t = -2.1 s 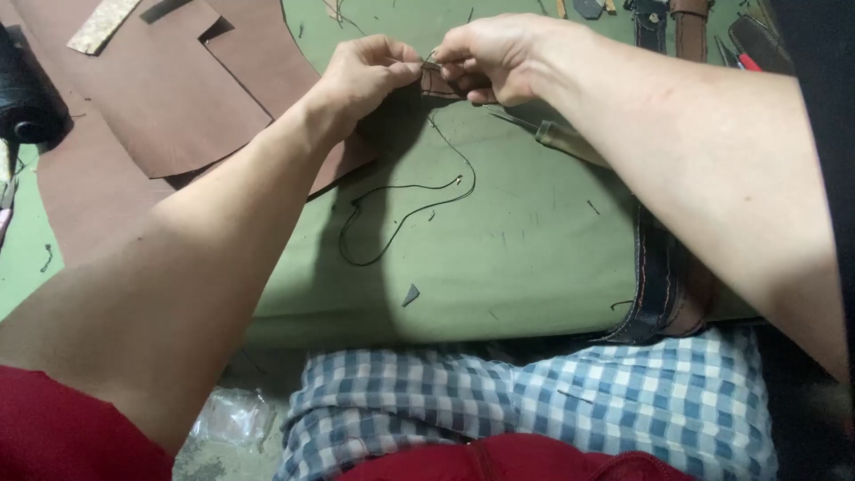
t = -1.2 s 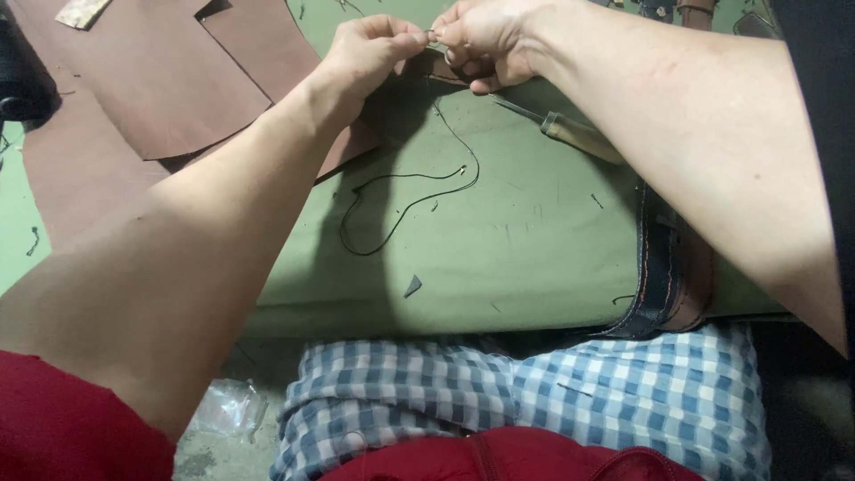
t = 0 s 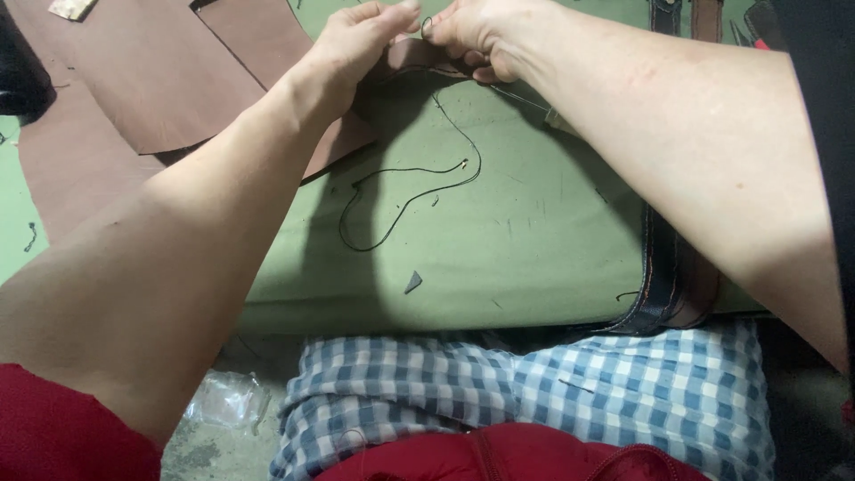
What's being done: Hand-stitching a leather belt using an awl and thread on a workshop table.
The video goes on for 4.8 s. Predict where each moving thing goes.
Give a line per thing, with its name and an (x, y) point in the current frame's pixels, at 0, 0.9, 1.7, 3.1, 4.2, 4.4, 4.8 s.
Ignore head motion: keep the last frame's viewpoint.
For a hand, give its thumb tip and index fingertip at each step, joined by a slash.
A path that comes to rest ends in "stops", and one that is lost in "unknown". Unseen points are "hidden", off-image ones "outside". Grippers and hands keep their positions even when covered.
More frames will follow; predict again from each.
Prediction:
brown stitched leather belt strap: (438, 59) (580, 48) (600, 43) (444, 60) (435, 70) stops
left hand: (418, 5)/(407, 36) (409, 28)/(411, 46) (411, 26)/(417, 33) (417, 15)/(418, 31) (415, 46)/(431, 35) (412, 49)/(432, 35) (416, 42)/(430, 31)
right hand: (427, 30)/(430, 31) (408, 76)/(434, 68) (431, 61)/(435, 65) (430, 42)/(420, 33) (438, 19)/(429, 25) (433, 25)/(429, 36) (450, 48)/(445, 5)

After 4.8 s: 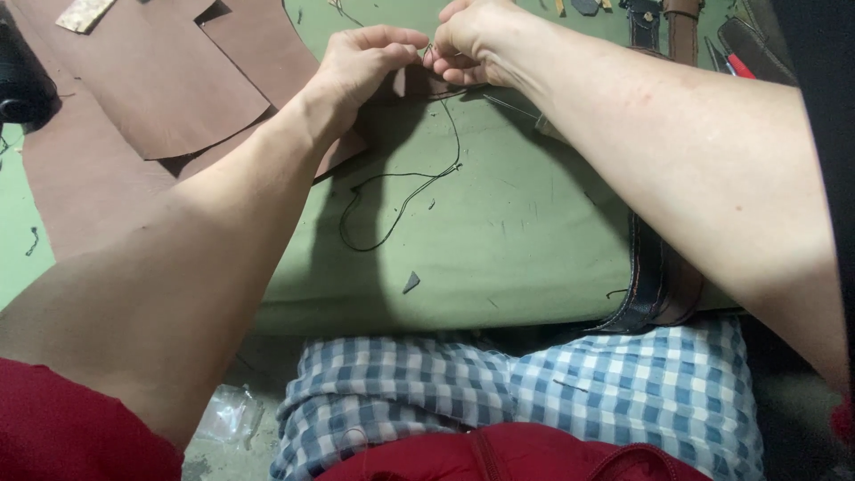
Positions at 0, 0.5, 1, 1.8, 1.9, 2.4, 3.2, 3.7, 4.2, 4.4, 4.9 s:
brown stitched leather belt strap: (430, 83) (431, 86) (434, 88) (592, 58) (594, 58) (602, 55) (451, 75) (589, 61) (455, 72) (598, 56) (592, 60)
long black stitching thread: (427, 184) (428, 184) (427, 184) (429, 179) (431, 177) (430, 165) (422, 120) (444, 79) (468, 89) (495, 105) (451, 87)
left hand: (414, 55)/(427, 45) (421, 58)/(425, 53) (422, 63)/(423, 55) (418, 49)/(417, 55) (420, 48)/(417, 58) (414, 46)/(414, 53) (426, 73)/(430, 64) (414, 77)/(419, 75) (429, 59)/(408, 70) (417, 58)/(417, 63) (402, 48)/(391, 65)
right hand: (445, 62)/(440, 22) (432, 61)/(424, 42) (428, 63)/(423, 48) (430, 50)/(428, 50) (445, 51)/(434, 48) (444, 71)/(444, 83) (454, 26)/(468, 31) (810, 116)/(786, 124) (453, 38)/(434, 34) (440, 66)/(443, 64) (441, 59)/(442, 66)

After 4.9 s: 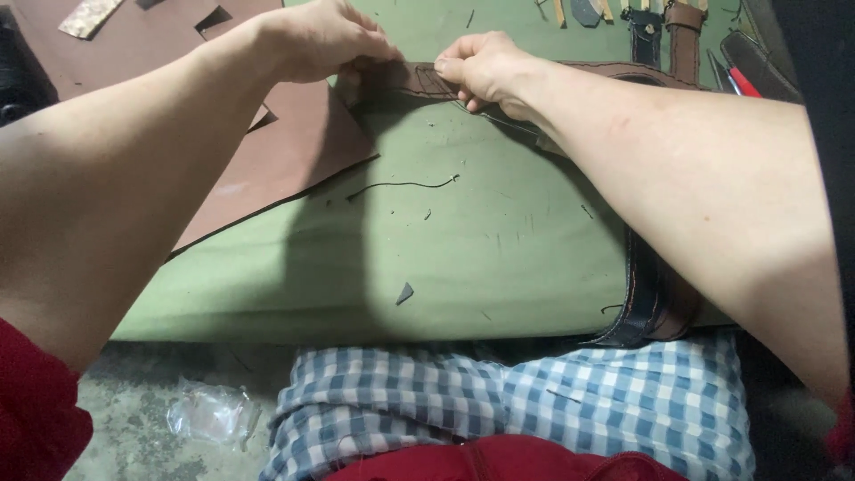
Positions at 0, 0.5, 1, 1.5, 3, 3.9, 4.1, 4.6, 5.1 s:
brown stitched leather belt strap: (588, 69) (582, 70) (395, 86) (388, 87) (412, 82) (424, 76) (423, 79) stops
long black stitching thread: (448, 94) (420, 80) (395, 67) (386, 68) (405, 79) (419, 127) (418, 126) (415, 129) (412, 132)
left hand: (399, 55)/(388, 72) (353, 64)/(351, 69) (296, 59)/(296, 67) (287, 62)/(298, 64) (359, 64)/(363, 69) (401, 51)/(402, 67) (395, 61)/(368, 49) (389, 65)/(377, 65) (353, 61)/(356, 57)

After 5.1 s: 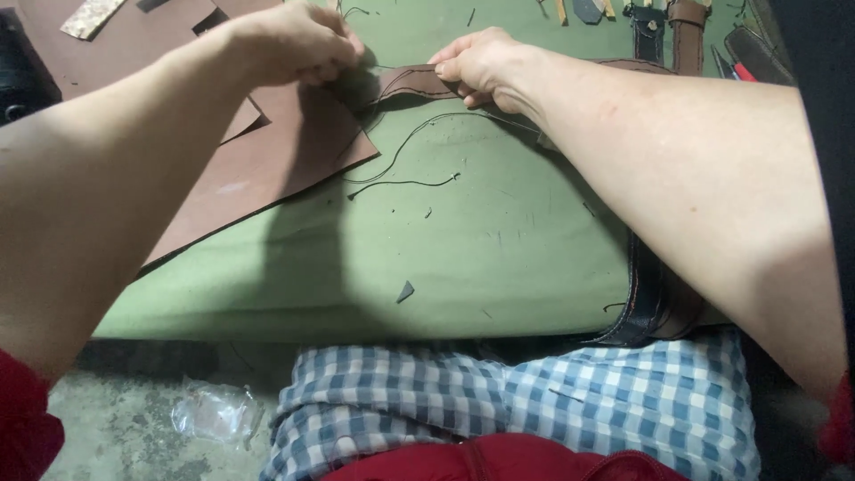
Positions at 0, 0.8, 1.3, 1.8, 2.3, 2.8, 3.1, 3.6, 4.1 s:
brown stitched leather belt strap: (417, 83) (426, 79) (573, 65) (497, 76) (587, 73) (579, 68) (572, 68) (569, 69) (576, 70)
wooden-handled awl: (545, 140) (545, 140) (545, 140) (545, 140) (539, 161) (465, 126) (464, 124) stops
long black stitching thread: (412, 132) (412, 129) (415, 129) (413, 130) (413, 129) (398, 149) stops
left hand: (352, 61)/(355, 57) (396, 61)/(398, 66) (399, 73)/(390, 74) (403, 75)/(392, 79) (397, 80)/(386, 84) (402, 95)/(393, 81) stops
right hand: (438, 70)/(431, 69) (442, 69)/(433, 65) (451, 70)/(436, 60) (522, 74)/(523, 77) (520, 125)/(514, 130) (433, 85)/(437, 44) (434, 90)/(433, 56) (431, 95)/(432, 57) (428, 89)/(426, 64)

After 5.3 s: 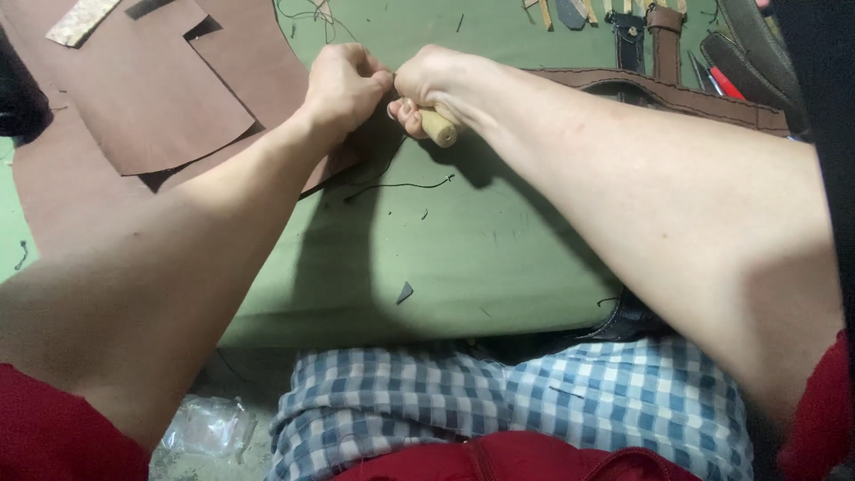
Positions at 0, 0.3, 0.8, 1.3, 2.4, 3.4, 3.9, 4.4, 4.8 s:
left hand: (380, 79)/(381, 83) (377, 77)/(379, 81) (382, 69)/(379, 70) (382, 49)/(375, 72) (389, 64)/(402, 72) (388, 69)/(402, 72) (387, 71)/(402, 75) (388, 71)/(403, 76) (391, 68)/(394, 54)
right hand: (421, 95)/(390, 111) (404, 92)/(387, 97) (409, 72)/(397, 67) (415, 116)/(442, 44) (403, 70)/(385, 83) (400, 84)/(392, 97) (394, 91)/(389, 112) (402, 103)/(398, 125) (409, 83)/(397, 94)

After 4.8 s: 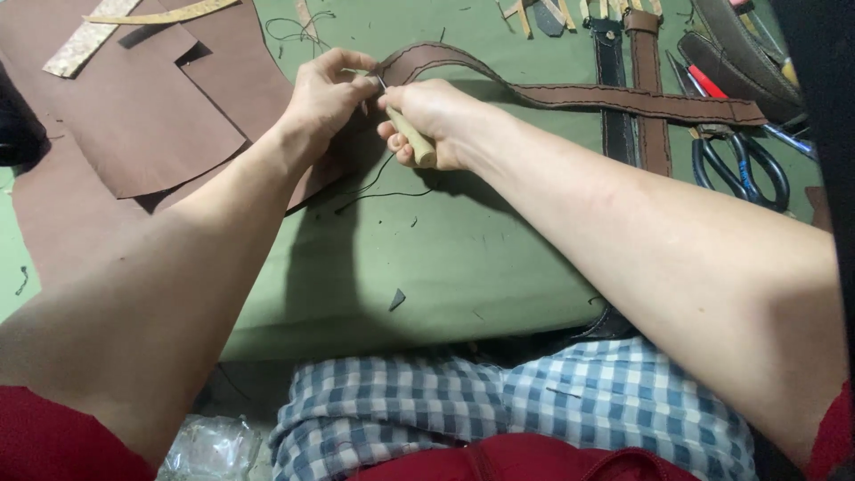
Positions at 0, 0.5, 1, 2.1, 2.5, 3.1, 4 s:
brown stitched leather belt strap: (534, 95) (530, 94) (524, 105) (542, 113) (541, 106) (537, 112) (541, 99)
wooden-handled awl: (406, 131) (416, 139) (405, 124) (426, 171) (425, 174) (429, 166) (422, 153)
long black stitching thread: (379, 171) (383, 168) (381, 170) (377, 182) (367, 183) (374, 181) hidden
left hand: (374, 84)/(377, 70) (382, 87)/(370, 82) (371, 86)/(368, 86) (390, 73)/(388, 96) (388, 74)/(391, 99) (385, 88)/(388, 91) (387, 86)/(390, 94)
right hand: (391, 97)/(380, 108) (400, 104)/(398, 54) (401, 118)/(390, 90) (425, 79)/(404, 105) (414, 77)/(391, 106) (403, 104)/(393, 89) (400, 93)/(394, 82)

